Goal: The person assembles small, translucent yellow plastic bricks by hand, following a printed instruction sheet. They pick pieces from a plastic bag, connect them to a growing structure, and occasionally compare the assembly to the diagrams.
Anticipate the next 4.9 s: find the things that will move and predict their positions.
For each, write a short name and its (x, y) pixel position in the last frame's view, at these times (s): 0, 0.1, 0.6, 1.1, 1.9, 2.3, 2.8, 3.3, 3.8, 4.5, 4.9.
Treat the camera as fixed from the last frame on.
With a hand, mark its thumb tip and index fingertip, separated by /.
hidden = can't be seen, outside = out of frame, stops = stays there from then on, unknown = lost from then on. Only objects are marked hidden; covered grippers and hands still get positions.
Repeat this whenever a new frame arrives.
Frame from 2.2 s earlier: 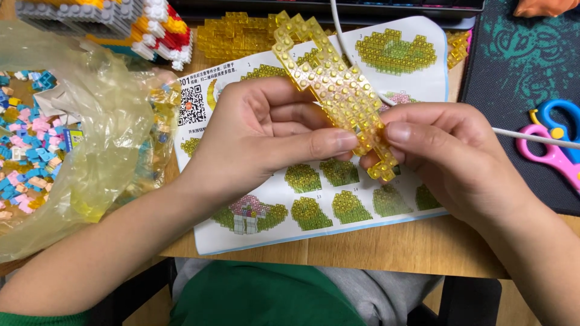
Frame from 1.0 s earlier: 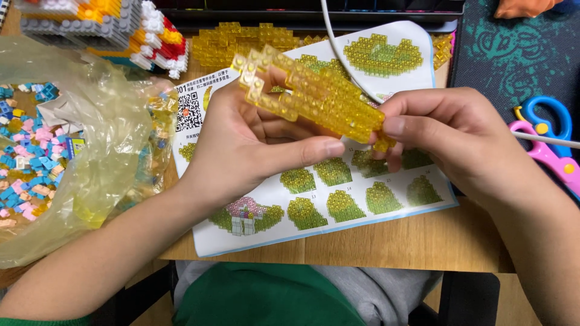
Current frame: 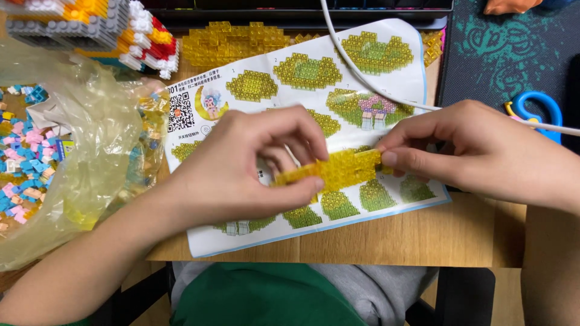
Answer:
long translucent yellow brick assembly: (331, 170) (334, 176) (334, 163) (338, 165) (328, 164) (326, 164) (327, 159) (326, 157) (323, 162) stops
left hand: (319, 187)/(321, 164) (318, 192)/(333, 175) (329, 188)/(348, 161) (313, 172)/(355, 163) (325, 174)/(334, 172) (314, 166)/(326, 174) (305, 160)/(324, 168) (333, 163)/(308, 182) (306, 170)/(301, 148) (312, 169)/(310, 136) (309, 172)/(306, 135)
right hand: (387, 164)/(372, 166) (385, 161)/(368, 156) (379, 161)/(392, 166) (378, 163)/(390, 169) (373, 166)/(383, 163) (372, 165)/(383, 164) (373, 182)/(370, 148) (374, 180)/(368, 152) stops

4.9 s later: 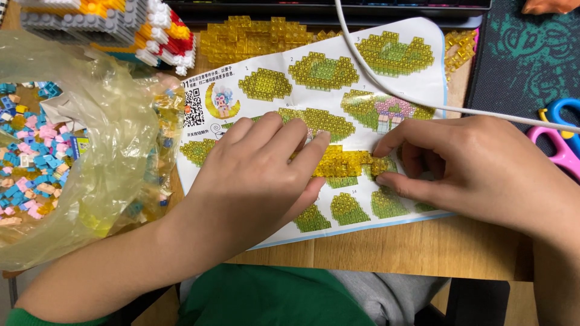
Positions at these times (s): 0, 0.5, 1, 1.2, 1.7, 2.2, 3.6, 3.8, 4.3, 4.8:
left hand: (321, 173)/(319, 135) (318, 170)/(318, 136) (319, 172)/(322, 139) (318, 174)/(324, 142) (318, 172)/(317, 138) (317, 172)/(329, 135) (194, 231)/(194, 195) (209, 207)/(209, 180) (219, 172)/(216, 151) (228, 170)/(214, 138)
right hand: (387, 186)/(381, 155) (386, 189)/(381, 156) (383, 190)/(383, 156) (383, 189)/(387, 154) (384, 190)/(382, 153) (383, 189)/(383, 156) (387, 160)/(377, 125) (369, 189)/(376, 165) (351, 189)/(368, 151) (359, 192)/(368, 159)

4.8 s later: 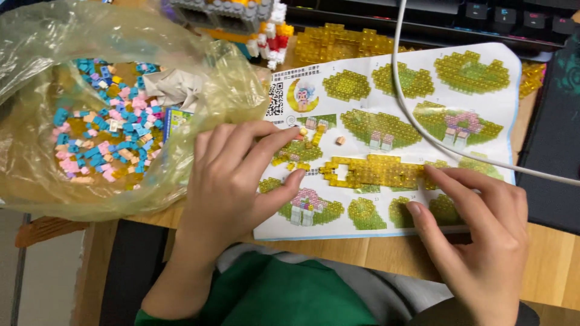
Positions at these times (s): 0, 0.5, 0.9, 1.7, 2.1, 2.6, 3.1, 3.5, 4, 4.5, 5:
long translucent yellow brick assembly: (378, 172) (378, 172) (378, 172) (378, 172) (397, 178) (390, 179) (386, 179) (386, 178) (386, 179) (395, 180) (420, 178)
tiny translucent yellow brick: (316, 139) (313, 141) (339, 161) (411, 218) (423, 190) (422, 179) (422, 179) (421, 177) (422, 180) (422, 187) hidden
left hand: (299, 164)/(295, 133) (308, 143)/(308, 136) (339, 171)/(341, 175) (412, 212)/(398, 212) (409, 200)/(417, 167) (405, 193)/(416, 165) (384, 196)/(419, 166) (383, 195)/(417, 166) (385, 192)/(416, 166) (407, 196)/(423, 164) (434, 186)/(422, 185)
right hand: (417, 202)/(432, 171) (428, 206)/(443, 182) (423, 211)/(428, 196) (414, 217)/(420, 213) (425, 197)/(434, 189) (427, 196)/(432, 188) (427, 193)/(430, 186) (426, 194)/(429, 186) (425, 192)/(428, 185) (424, 195)/(429, 182) (439, 202)/(439, 173)

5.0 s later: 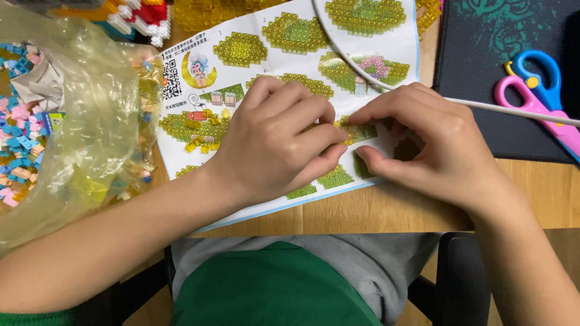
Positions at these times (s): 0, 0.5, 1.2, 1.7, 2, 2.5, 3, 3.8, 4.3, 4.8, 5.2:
long translucent yellow brick assembly: (341, 129) (297, 134) (308, 136) (310, 137) (313, 133) (324, 134) (316, 131) (309, 134) stops
left hand: (347, 134)/(335, 135) (342, 139)/(330, 151) (281, 152)/(294, 140) (285, 152)/(285, 144) (283, 142)/(281, 140) (277, 149)/(258, 126) (277, 148)/(260, 119) (283, 162)/(277, 109) (286, 164)/(272, 105) (284, 162)/(272, 105) (280, 158)/(264, 120)
right hand: (360, 149)/(353, 120) (356, 154)/(350, 127) (352, 152)/(348, 127) (344, 148)/(349, 132) (349, 158)/(355, 128) (366, 154)/(371, 119) (336, 140)/(354, 109) (313, 82)/(304, 8) (311, 90)/(307, 16) (322, 79)/(313, 26) (357, 68)/(328, 75)

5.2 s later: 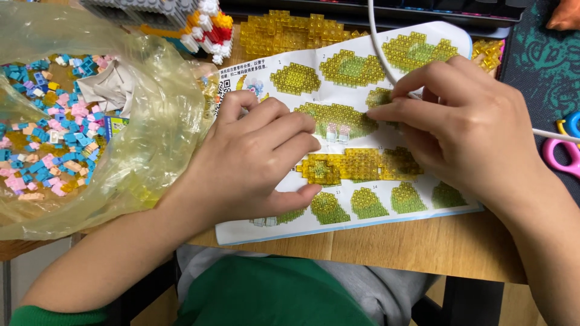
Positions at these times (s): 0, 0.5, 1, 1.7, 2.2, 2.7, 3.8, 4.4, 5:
long translucent yellow brick assembly: (358, 166) (358, 166) (358, 166) (358, 166) (358, 166) (358, 166) (358, 166) (348, 160) (346, 167)
tiny peach brick: (298, 134) (298, 134) (298, 134) (298, 134) (298, 134) hidden (321, 179) (358, 187) (408, 187)
left hand: (318, 183)/(308, 146) (319, 178)/(303, 145) (312, 182)/(298, 145) (278, 185)/(281, 169) (135, 281)/(173, 266) (139, 282)/(167, 283) (304, 202)/(316, 188) (312, 185)/(320, 160) (310, 187)/(320, 167)
right hand: (405, 106)/(376, 108) (425, 102)/(376, 106) (439, 98)/(381, 100) (450, 57)/(381, 74) (299, 162)/(286, 145) (281, 144)/(287, 137) (322, 193)/(330, 186) (362, 187)/(366, 176) (406, 191)/(416, 168)

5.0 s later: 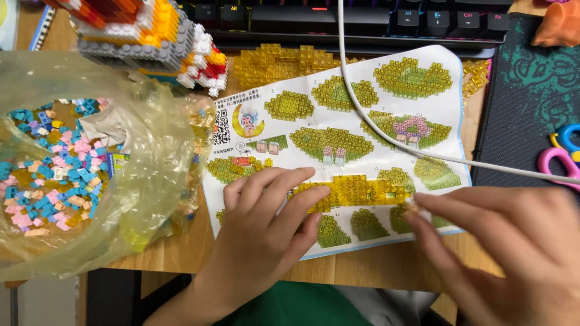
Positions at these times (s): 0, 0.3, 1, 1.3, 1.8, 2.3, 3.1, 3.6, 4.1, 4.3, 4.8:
tiny peach brick: (412, 207) (382, 161) (360, 152) (360, 155) (361, 158) (362, 157) (363, 210) (363, 209) (370, 215) (369, 216) (364, 213)
left hand: (315, 213)/(323, 194) (316, 212)/(324, 195) (315, 212)/(324, 199) (314, 212)/(323, 199) (315, 213)/(324, 199) (316, 213)/(324, 202) (323, 225)/(328, 211) (323, 222)/(320, 211) (317, 214)/(314, 211) (318, 215)/(313, 212) (318, 216)/(314, 216)
right hand: (411, 217)/(419, 195) (381, 151)/(404, 154) (363, 153)/(366, 143) (365, 160)/(359, 142) (369, 165)/(359, 147) (369, 167)/(366, 150) (366, 211)/(370, 212) (362, 211)/(371, 206) (369, 217)/(380, 219) (366, 217)/(380, 222) (362, 214)/(372, 218)

